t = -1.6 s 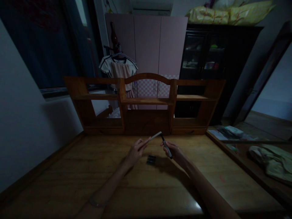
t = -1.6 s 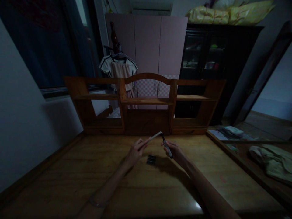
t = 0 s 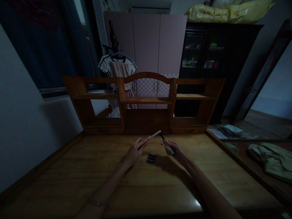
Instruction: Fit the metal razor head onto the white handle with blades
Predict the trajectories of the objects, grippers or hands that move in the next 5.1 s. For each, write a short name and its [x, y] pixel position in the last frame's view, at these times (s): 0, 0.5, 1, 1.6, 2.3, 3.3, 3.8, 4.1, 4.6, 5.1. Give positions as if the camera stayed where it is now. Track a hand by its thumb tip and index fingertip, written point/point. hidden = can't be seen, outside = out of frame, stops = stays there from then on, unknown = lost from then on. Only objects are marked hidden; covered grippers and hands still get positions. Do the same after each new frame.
razor with white and black handle: [167, 145] [165, 146] [167, 145] [167, 144] [167, 144] [169, 142] [166, 144] [166, 144] [171, 141] [165, 143]
right hand: [167, 141]/[163, 144] [166, 142]/[162, 146] [167, 141]/[163, 144] [168, 141]/[163, 144] [168, 140]/[163, 143] [169, 139]/[165, 141] [167, 141]/[163, 143] [166, 141]/[162, 143] [172, 138]/[167, 139] [164, 145]/[165, 144]

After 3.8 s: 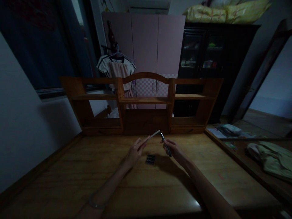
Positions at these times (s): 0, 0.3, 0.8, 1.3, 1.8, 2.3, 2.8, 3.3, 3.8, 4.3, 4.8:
razor with white and black handle: [165, 144] [165, 145] [170, 141] [164, 143] [164, 141] stops
right hand: [166, 141]/[162, 143] [165, 142]/[161, 144] [171, 138]/[166, 140] [163, 146]/[164, 144] [163, 143]/[163, 142] stops

